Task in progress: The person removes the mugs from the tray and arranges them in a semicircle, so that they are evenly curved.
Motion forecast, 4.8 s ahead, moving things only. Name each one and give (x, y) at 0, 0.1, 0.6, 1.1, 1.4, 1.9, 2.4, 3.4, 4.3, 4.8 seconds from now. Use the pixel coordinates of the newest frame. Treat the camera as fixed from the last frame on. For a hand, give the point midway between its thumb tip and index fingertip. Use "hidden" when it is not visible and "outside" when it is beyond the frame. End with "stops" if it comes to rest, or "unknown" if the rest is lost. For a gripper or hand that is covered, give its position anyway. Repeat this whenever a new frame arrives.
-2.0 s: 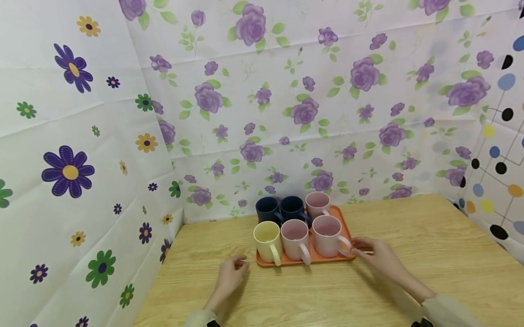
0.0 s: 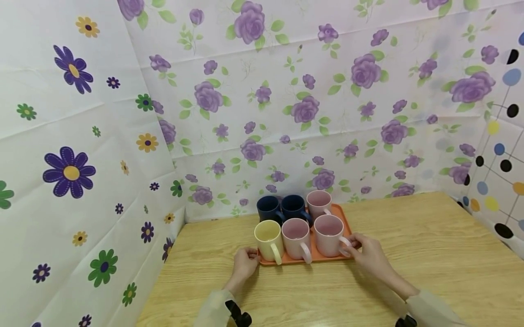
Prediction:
pink mug: (328, 234) (328, 234) (329, 235) (329, 235) (330, 235) (333, 237) (334, 238) (330, 246) (316, 258) (307, 269)
right hand: (339, 243) (339, 243) (340, 244) (342, 242) (344, 242) (346, 244) (348, 246) (347, 251) (336, 260) (326, 268)

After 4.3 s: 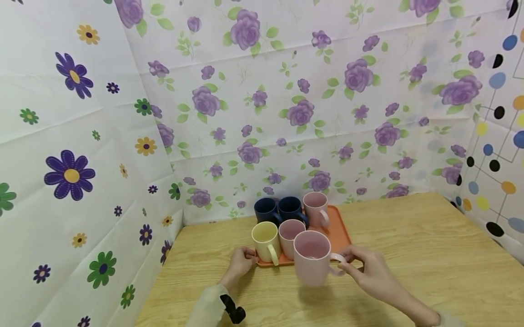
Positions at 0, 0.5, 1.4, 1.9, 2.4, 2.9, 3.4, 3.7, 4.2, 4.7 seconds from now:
pink mug: (312, 257) (303, 268) (287, 292) (280, 305) (267, 315) (255, 318) (248, 322) stops
right hand: (331, 258) (322, 267) (307, 286) (301, 296) (290, 305) (280, 314) (272, 325) outside (277, 305) (290, 270)

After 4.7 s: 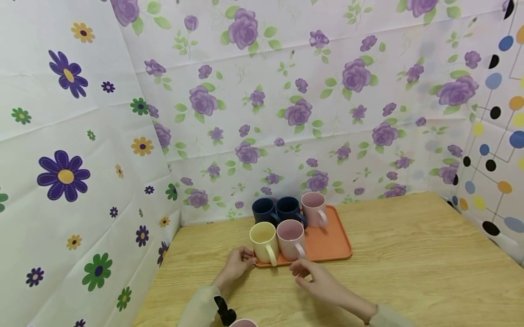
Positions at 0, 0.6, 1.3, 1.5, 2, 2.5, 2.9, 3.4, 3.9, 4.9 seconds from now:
pink mug: (291, 240) (291, 240) (291, 239) (291, 240) (294, 239) (294, 244) (298, 249) (293, 261) (282, 280) (264, 299)
right hand: (288, 271) (297, 252) (296, 253) (296, 253) (297, 251) (302, 255) (307, 261) (307, 272) (301, 287) (285, 303)

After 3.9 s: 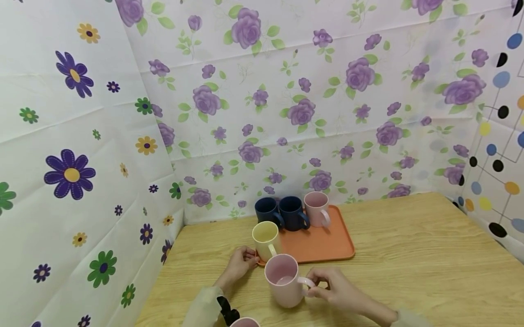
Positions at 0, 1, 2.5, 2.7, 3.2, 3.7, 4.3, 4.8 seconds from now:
pink mug: (284, 280) (266, 298) stops
yellow mug: (266, 241) (266, 241) (267, 242) (270, 241) (282, 243) (295, 261) (298, 270) (299, 270)
right hand: (303, 287) (287, 302) (269, 256) (275, 254) (290, 253) (309, 269) (316, 278) (315, 271)

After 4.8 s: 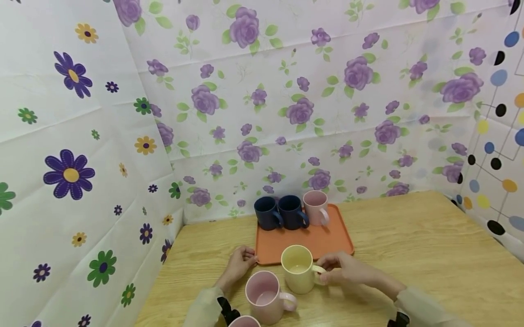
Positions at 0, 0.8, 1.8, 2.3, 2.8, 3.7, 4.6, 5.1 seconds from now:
pink mug: (315, 208) (315, 208) (319, 214) (321, 218) (323, 220) (327, 236) (338, 259) (342, 264)
right hand: (314, 269) (321, 215) (320, 222) (323, 226) (328, 229) (337, 245) (353, 264) (358, 268)

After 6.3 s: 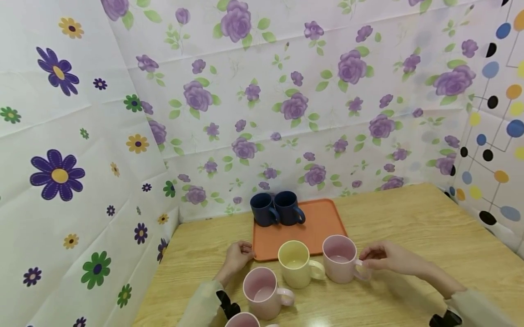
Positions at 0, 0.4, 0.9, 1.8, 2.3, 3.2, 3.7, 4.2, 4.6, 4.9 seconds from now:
dark blue mug: (287, 208) (287, 208) (287, 208) (286, 208) (290, 211) (295, 213) (301, 206) (311, 212) (327, 218) (335, 221)
right hand: (357, 258) (346, 237) (323, 217) (298, 209) (296, 215) (303, 218) (313, 215) (327, 220) (344, 225) (353, 230)

